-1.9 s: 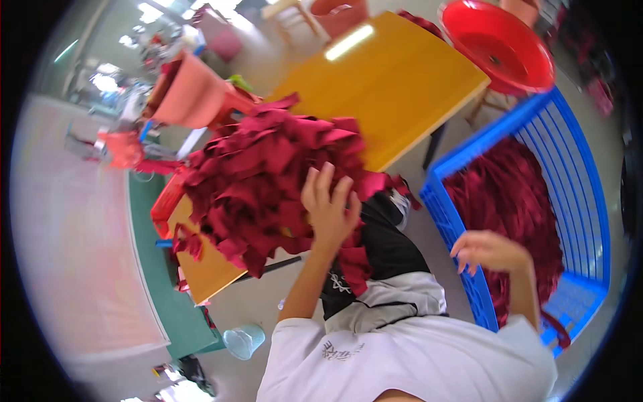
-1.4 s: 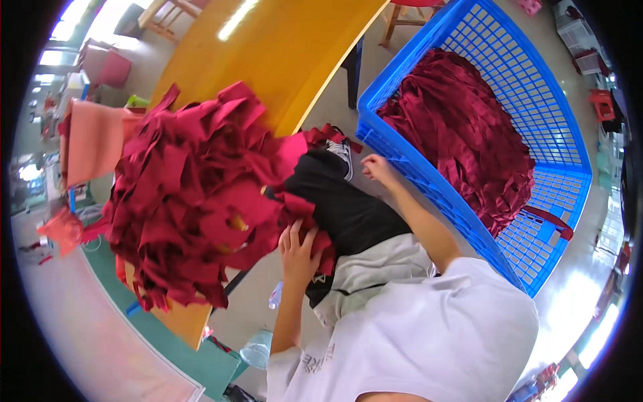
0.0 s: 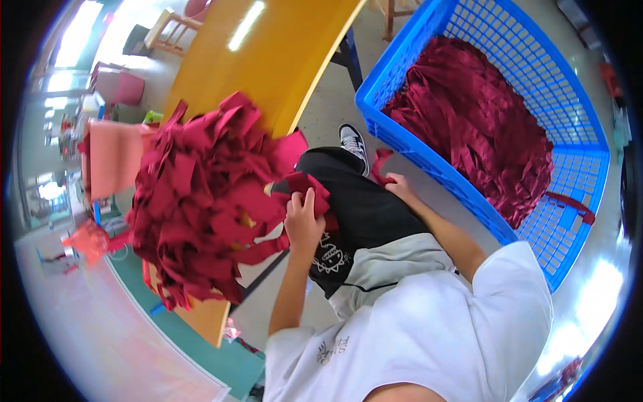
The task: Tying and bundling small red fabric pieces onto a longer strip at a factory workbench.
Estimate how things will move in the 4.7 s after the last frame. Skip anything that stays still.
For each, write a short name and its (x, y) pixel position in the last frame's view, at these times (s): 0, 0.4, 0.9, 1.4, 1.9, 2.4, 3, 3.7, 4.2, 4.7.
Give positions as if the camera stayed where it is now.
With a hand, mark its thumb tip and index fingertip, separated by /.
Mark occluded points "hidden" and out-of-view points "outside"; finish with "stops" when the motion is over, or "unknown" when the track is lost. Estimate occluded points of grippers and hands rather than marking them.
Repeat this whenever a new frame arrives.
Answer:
large pile of red fabric strips: (203, 199) (191, 216) (201, 202) (203, 191) (196, 221) (203, 215) (211, 291) stops
knotted red fabric strip: (171, 301) (171, 301) (171, 301) (171, 301) (171, 301) (173, 294) (293, 353) (283, 300) (303, 300) (301, 307)
small bunch of red fabric strips: (382, 168) (380, 226) (104, 151) hidden hidden hidden hidden hidden hidden hidden
handful of red fabric strips: (309, 196) (255, 237) hidden hidden hidden hidden hidden hidden hidden hidden
left hand: (318, 213)/(310, 189) (255, 235)/(228, 225) (113, 245)/(101, 239) (204, 241)/(177, 236) (196, 267)/(171, 262) (187, 293)/(181, 295) (264, 357)/(277, 357) (278, 308)/(283, 289) (280, 301)/(294, 298) (260, 305)/(284, 307)
right hand: (384, 185)/(384, 181) (393, 193)/(387, 189) (102, 219)/(88, 202) (223, 151)/(207, 123) (203, 183)/(186, 159) (200, 185)/(182, 163) (253, 329)/(237, 313) (302, 309)/(292, 304) (316, 309)/(323, 305) (323, 318)/(335, 308)

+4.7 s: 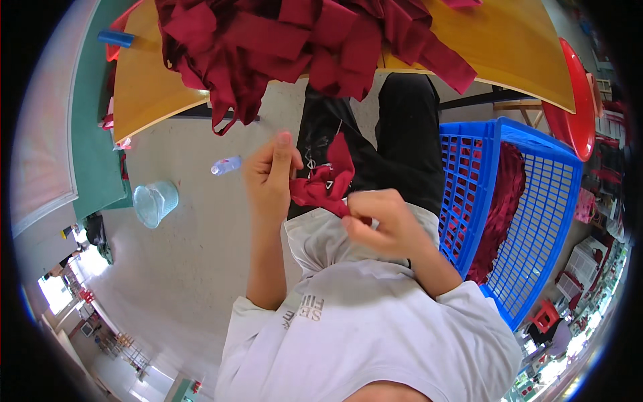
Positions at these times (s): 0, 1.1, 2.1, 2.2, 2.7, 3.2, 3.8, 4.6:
knotted red fabric strip: (323, 187) (350, 206) (352, 200) (357, 205) (386, 221) (358, 233) (366, 256) (364, 287)
left hand: (281, 135)/(294, 166) (326, 206)/(319, 210) (356, 230)/(345, 215) (357, 233)/(345, 218) (384, 235)/(363, 233) (361, 238)/(340, 241) (357, 272)/(334, 260) (343, 287)/(322, 273)
right hand: (346, 223)/(368, 223) (373, 240)/(390, 241) (368, 211)/(368, 189) (366, 210)/(371, 195) (411, 191)/(414, 199) (377, 246)/(395, 240) (389, 255)/(391, 251) (395, 281)/(418, 264)

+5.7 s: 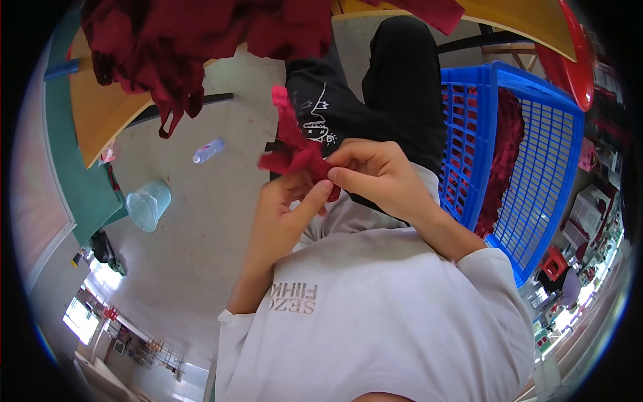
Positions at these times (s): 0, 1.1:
knotted red fabric strip: (306, 159) (325, 159)
right hand: (336, 174)/(326, 170) (349, 179)/(353, 173)

